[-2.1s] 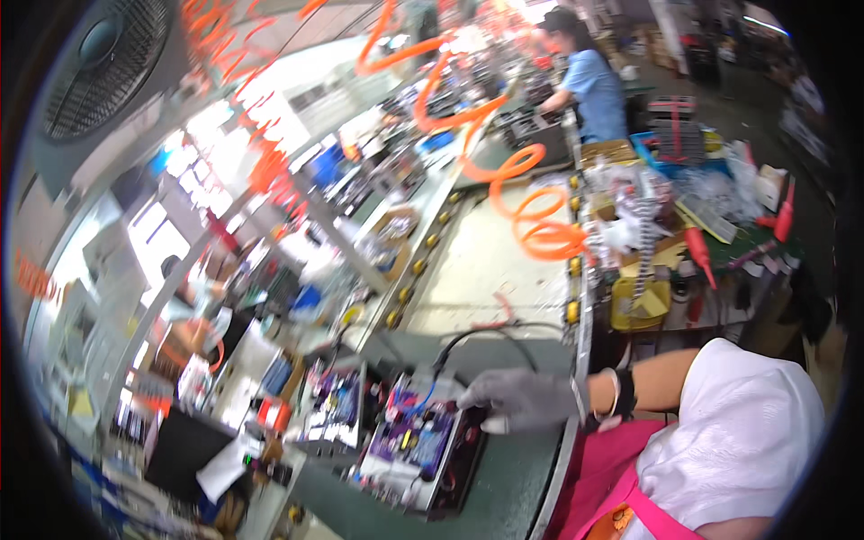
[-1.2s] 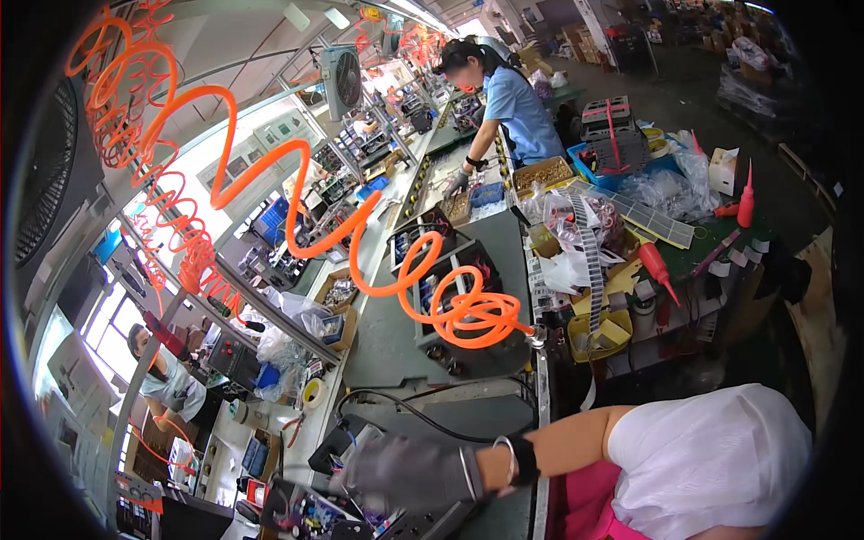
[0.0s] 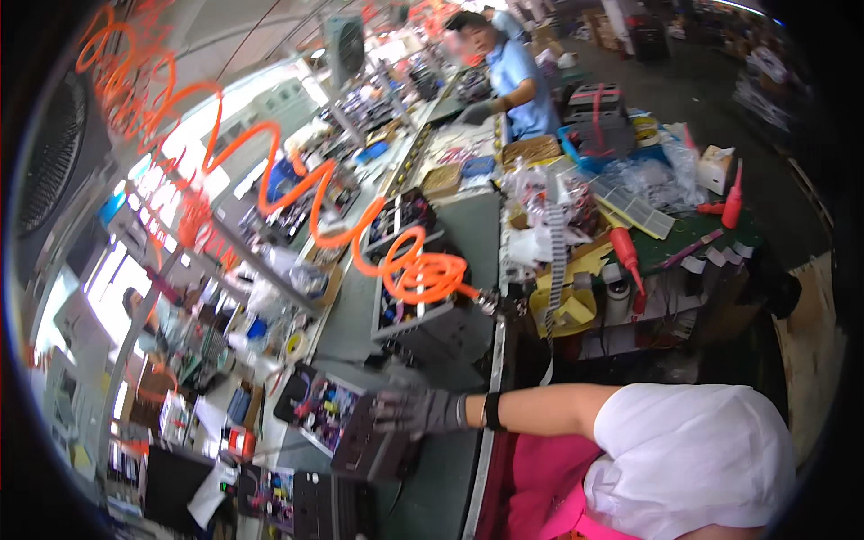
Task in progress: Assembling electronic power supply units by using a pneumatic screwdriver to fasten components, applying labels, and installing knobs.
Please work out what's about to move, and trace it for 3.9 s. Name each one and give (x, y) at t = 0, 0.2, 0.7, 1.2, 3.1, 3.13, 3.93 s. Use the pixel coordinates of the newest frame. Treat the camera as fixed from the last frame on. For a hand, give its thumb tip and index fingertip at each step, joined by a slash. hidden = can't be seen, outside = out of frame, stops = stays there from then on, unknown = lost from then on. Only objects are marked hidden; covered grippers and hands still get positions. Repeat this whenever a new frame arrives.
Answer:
left hand: (359, 533)/(329, 537) outside (341, 509)/(301, 503) (335, 520)/(306, 517) (318, 515)/(305, 514) (318, 517)/(305, 516) (359, 517)/(341, 515)
right hand: (414, 442)/(374, 428) (401, 440)/(370, 423) (385, 429)/(366, 400) (379, 419)/(365, 402) (570, 275)/(569, 263) (577, 264)/(576, 251) (574, 242)/(566, 228)

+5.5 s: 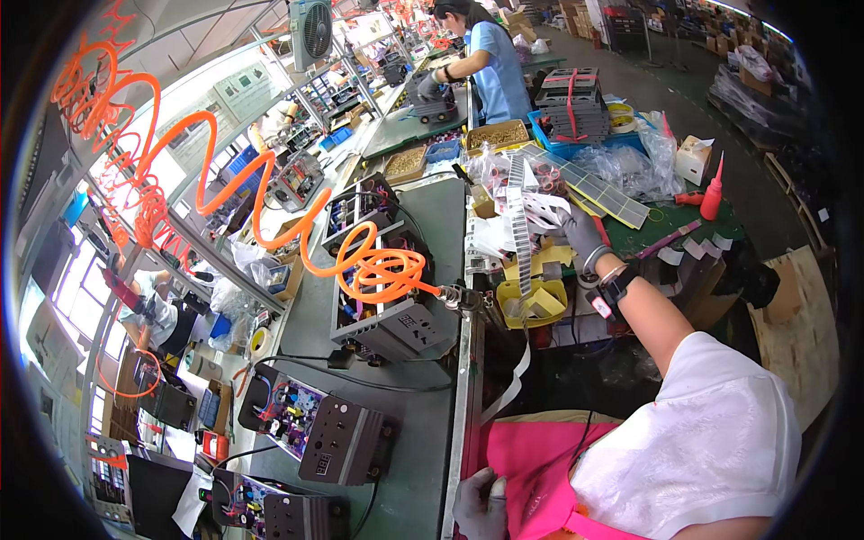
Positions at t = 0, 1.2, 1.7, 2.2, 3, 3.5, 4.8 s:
white and red front panel label: (544, 209) (418, 508) (413, 503) (412, 503) (385, 490) (351, 448) (333, 442)
white label backing sheet: hidden hidden hidden hidden hidden (396, 520) (378, 505)
left hand: (498, 482)/(489, 474) (418, 527)/(433, 508) (431, 514)/(434, 504) (446, 512)/(448, 507) (436, 487)/(418, 493) (341, 488)/(353, 489) (323, 478)/(332, 477)
right hand: (558, 205)/(555, 196) (459, 508)/(422, 506) (461, 503)/(422, 499) (451, 502)/(435, 493) (418, 475)/(410, 471) (378, 410)/(378, 410) (356, 402)/(356, 401)

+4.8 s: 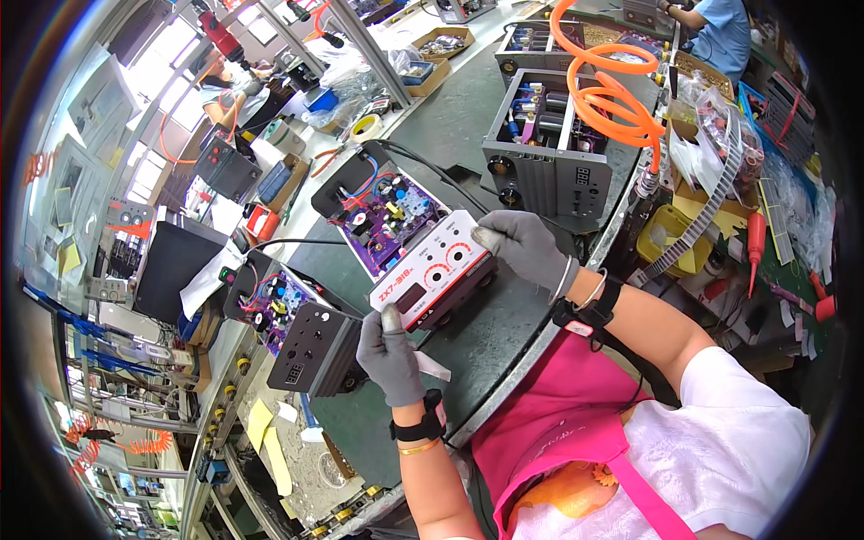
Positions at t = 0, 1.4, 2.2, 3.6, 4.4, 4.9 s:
white and red front panel label: hidden hidden hidden hidden (734, 179) (777, 169)
white label backing sheet: (432, 366) hidden (489, 452) (508, 457) (516, 456) (521, 455)
left hand: (388, 308)/(396, 309) (386, 305)/(356, 306) (452, 389)/(453, 375) (493, 393)/(499, 378) (511, 394)/(517, 381) (524, 393)/(529, 379)
right hand: (477, 234)/(475, 233) (464, 239)/(489, 229) (730, 187)/(729, 176) (744, 172)/(748, 169) (734, 194)/(733, 175) (782, 153)/(778, 117)

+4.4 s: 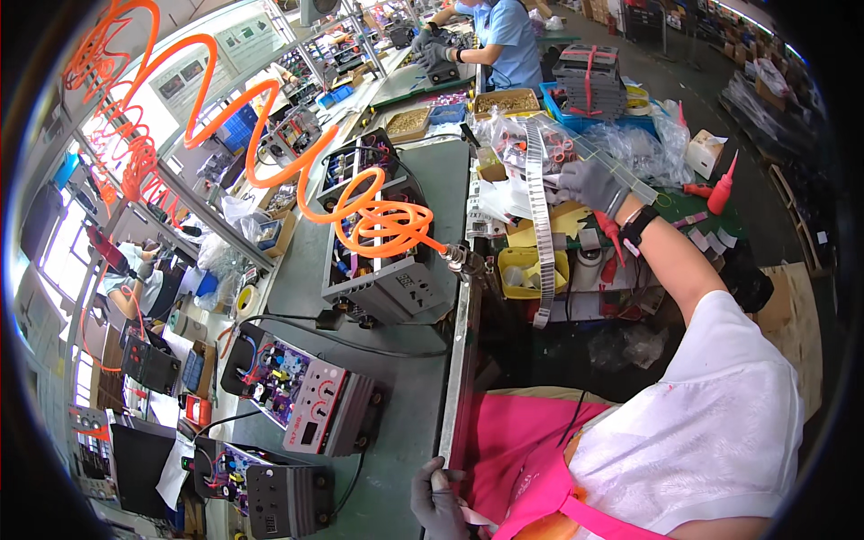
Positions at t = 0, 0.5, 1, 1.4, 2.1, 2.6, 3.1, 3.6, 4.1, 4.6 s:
white and red front panel label: (553, 184) (579, 149) (367, 499) (376, 518) (374, 532) outside (359, 534) outside (295, 516) (280, 500)
white label backing sheet: (475, 516) (477, 513) (456, 535) outside outside outside outside outside outside outside
left hand: (438, 473)/(439, 461) (447, 468)/(445, 455) (379, 511)/(392, 497) (386, 526)/(387, 516) outside/(388, 529) outside outside outside outside (282, 533)/(282, 526)
right hand: (561, 196)/(552, 181) (576, 131)/(557, 103) (418, 510)/(375, 498) (419, 524)/(374, 511) (414, 537)/(367, 527) outside/(366, 538) (372, 502)/(366, 501) outside/(344, 537) (304, 486)/(308, 486) (288, 468)/(295, 471)

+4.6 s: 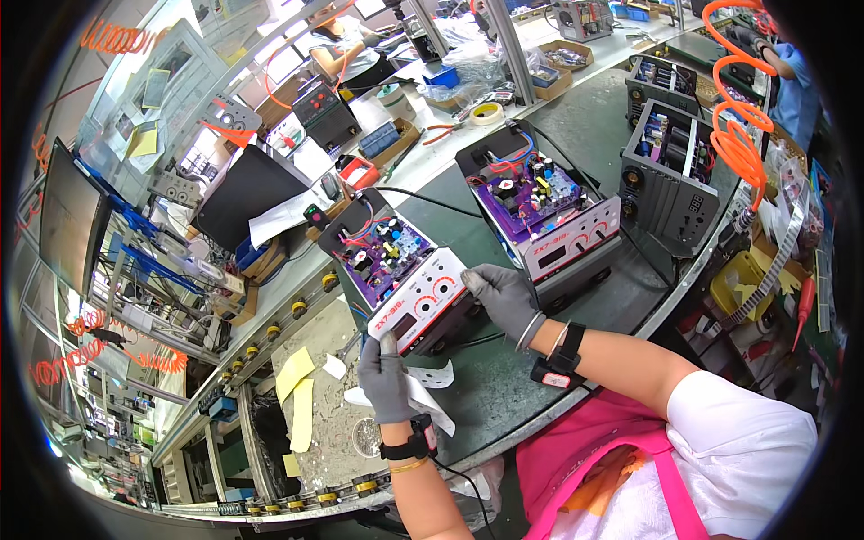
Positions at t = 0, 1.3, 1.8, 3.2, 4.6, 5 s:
white and red front panel label: (420, 301) (421, 299) (418, 299) (419, 324) stops
white label backing sheet: (431, 406) (432, 407) (426, 409) (473, 477) hidden hidden
white label backing sheet: (431, 377) (431, 377) (425, 380) (473, 463) hidden hidden
left hand: (388, 335)/(390, 328) (389, 331)/(392, 330) (387, 326)/(387, 329) (433, 443)/(417, 430) (499, 403)/(504, 400) (431, 493)/(425, 488)
right hand: (465, 277)/(462, 284) (464, 271)/(462, 282) (456, 271)/(458, 280) (492, 179)/(472, 159) (795, 184)/(792, 173) (786, 179)/(788, 174)

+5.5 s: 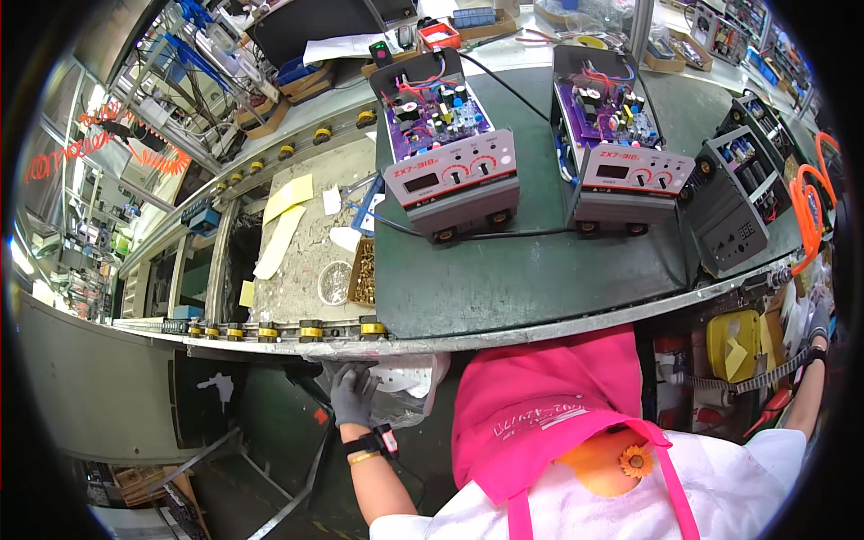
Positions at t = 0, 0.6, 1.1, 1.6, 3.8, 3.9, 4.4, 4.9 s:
small orange and black knob: hidden hidden hidden (624, 323) (666, 192) (666, 192) (666, 192) hidden
small orange and black knob: hidden hidden hidden hidden hidden (580, 275) (648, 232) (643, 180)
handful of orange and black knobs: hidden hidden hidden hidden (566, 268) (573, 285) (563, 301) (556, 300)
left hand: (349, 374)/(349, 364) (408, 366)/(411, 346) (562, 340)/(577, 325) (593, 288)/(620, 292) (571, 212)/(576, 215) (569, 220)/(583, 228) (556, 249)/(585, 268) (560, 281)/(568, 267)

